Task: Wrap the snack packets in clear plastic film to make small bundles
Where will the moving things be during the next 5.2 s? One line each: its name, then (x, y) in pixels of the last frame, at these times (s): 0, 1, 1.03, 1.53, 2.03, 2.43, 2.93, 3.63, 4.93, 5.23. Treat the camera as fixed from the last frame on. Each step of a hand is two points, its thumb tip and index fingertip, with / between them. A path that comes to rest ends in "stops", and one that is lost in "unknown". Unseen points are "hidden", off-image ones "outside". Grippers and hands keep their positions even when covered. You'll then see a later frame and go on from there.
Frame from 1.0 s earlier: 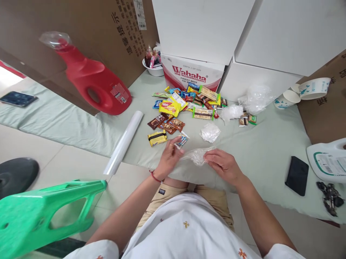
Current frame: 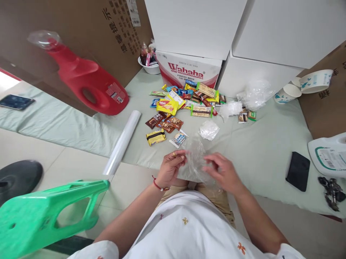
clear plastic film sheet: (196, 160) (209, 162) (210, 163) (219, 157) (227, 165) (220, 166) (218, 164) (214, 166) stops
green-edged cracker packet: (202, 111) (202, 111) (202, 111) (202, 111) (202, 111) (202, 111) (202, 116) (215, 165) (219, 165) (219, 165)
small white wad of film: hidden hidden hidden hidden hidden hidden hidden (238, 155) (240, 151) (249, 124)
left hand: (187, 155)/(187, 152) (181, 150)/(177, 150) (178, 149)/(175, 149) (211, 168)/(215, 159) (198, 175)/(204, 159) (203, 168)/(204, 160) (202, 173)/(203, 156) (194, 175)/(195, 150) (186, 160)/(189, 148) (190, 151)/(192, 149)
right hand: (205, 167)/(204, 160) (235, 155)/(237, 156) (235, 155)/(237, 156) (235, 155)/(238, 148) unknown

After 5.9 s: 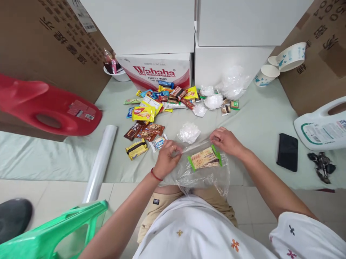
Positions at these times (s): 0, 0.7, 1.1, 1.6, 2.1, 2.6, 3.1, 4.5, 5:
clear plastic film sheet: (203, 167) (205, 169) (209, 169) (210, 172) (205, 161) (200, 162) (198, 162) (208, 158) (196, 164)
green-edged cracker packet: (209, 162) (208, 162) (208, 163) (208, 163) (206, 161) (204, 161) (203, 161) (211, 159) (201, 162)
left hand: (179, 153)/(181, 155) (192, 172)/(206, 168) (195, 174)/(207, 173) (187, 176)/(203, 172) (198, 191)/(206, 169) (175, 154)/(177, 159) (176, 155)/(175, 152) (204, 170)/(212, 161) (186, 163)/(190, 153)
right hand: (213, 142)/(211, 144) (226, 186)/(212, 183) (229, 146)/(228, 150) (231, 191)/(222, 177) (220, 145)/(225, 154) (220, 146)/(224, 154) (218, 147)/(222, 153) (219, 153)/(223, 155) (202, 165)/(201, 153)

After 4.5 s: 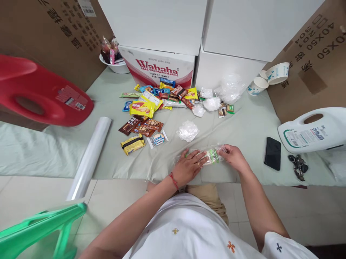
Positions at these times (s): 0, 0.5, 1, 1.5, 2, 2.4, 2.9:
clear plastic film sheet: (205, 156) (194, 160) (194, 160) (202, 154) (203, 153) (202, 154) (196, 154)
green-edged cracker packet: (207, 157) (198, 160) (197, 160) (203, 156) (203, 155) (202, 156) (196, 155)
green-edged cracker packet: (207, 155) (197, 158) (197, 158) (203, 153) (203, 152) (203, 153) (196, 153)
left hand: (202, 166)/(209, 159) (185, 159)/(190, 150) (183, 163)/(181, 165) (198, 156)/(193, 147) (190, 155)/(196, 143) (191, 170)/(203, 154) (193, 165)/(200, 148)
right hand: (216, 151)/(220, 153) (200, 161)/(200, 150) (201, 162)/(196, 152) (202, 166)/(197, 154) (202, 170)/(198, 158) (206, 169)/(198, 159) (203, 159)/(197, 152)

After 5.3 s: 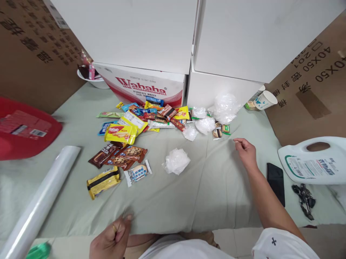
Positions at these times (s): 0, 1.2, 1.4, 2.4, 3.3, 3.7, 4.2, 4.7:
clear plastic film sheet: hidden (176, 200) (182, 195) (179, 205) (177, 216) (173, 211) (173, 218) (173, 217)
left hand: (131, 221)/(115, 245) (157, 210)/(150, 204) (144, 212)/(143, 210) (153, 220)/(152, 219) (162, 216)/(161, 219) (172, 222)/(171, 222) (166, 224)/(172, 222) (171, 223)/(172, 220)
right hand: (235, 142)/(233, 141) (192, 198)/(194, 194) (195, 202)/(193, 195) (194, 204)/(194, 200) (188, 209)/(190, 209) (180, 220)/(181, 222) (181, 217)/(183, 218) (179, 225)/(178, 211)

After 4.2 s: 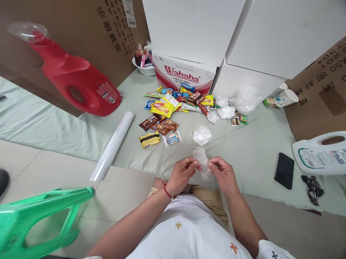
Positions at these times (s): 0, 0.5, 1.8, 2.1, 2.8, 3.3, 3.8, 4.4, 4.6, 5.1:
clear plastic film sheet: (202, 163) (202, 161) (202, 164) (203, 162) (212, 169) (226, 172) (213, 166) (211, 164) (209, 163) (212, 164)
red snack packets: hidden hidden (203, 108) (203, 108) (203, 108) (203, 108) (203, 108) (200, 112) (202, 120) (192, 110)
left hand: (200, 161)/(200, 166) (203, 160)/(201, 164) (176, 152)/(174, 152) (166, 156)/(162, 158) (180, 150)/(178, 142) (207, 173)/(207, 156) (199, 165)/(198, 148) stops
right hand: (208, 163)/(207, 167) (207, 166)/(205, 161) (190, 179)/(187, 172) (197, 167)/(196, 169) (235, 158)/(236, 159) (251, 152)/(253, 154) (228, 164)/(226, 154) (202, 117)/(205, 115) (203, 125)/(204, 122) (190, 96)/(190, 90)

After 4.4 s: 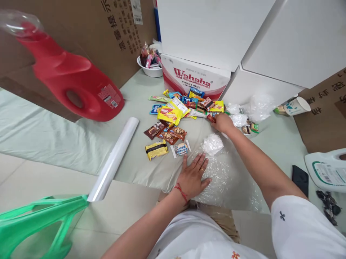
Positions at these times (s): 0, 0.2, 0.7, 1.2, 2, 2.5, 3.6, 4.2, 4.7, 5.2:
clear plastic film sheet: (226, 180) (224, 178) (227, 180) (226, 179) (222, 180) (226, 187) (231, 189) (229, 187) (224, 179) (220, 173)
red snack packets: (211, 119) (214, 129) (202, 117) (192, 107) (220, 155) (225, 174) (232, 177) (232, 177) (223, 176) (220, 174)
left hand: (212, 179)/(210, 160) (211, 179)/(209, 160) (211, 179)/(209, 160) (211, 178)/(209, 161) (210, 180)/(208, 161) (207, 174)/(209, 161) (225, 170)/(228, 149) (205, 197)/(214, 188) (207, 188)/(208, 193) (205, 168)/(203, 171)
right hand: (213, 124)/(215, 122) (215, 133)/(215, 130) (200, 101)/(200, 95) (195, 115)/(196, 109) (231, 161)/(233, 161) (233, 177)/(227, 169) (234, 162)/(229, 161) (237, 218)/(231, 206) (227, 164)/(223, 165) (227, 161)/(223, 158)

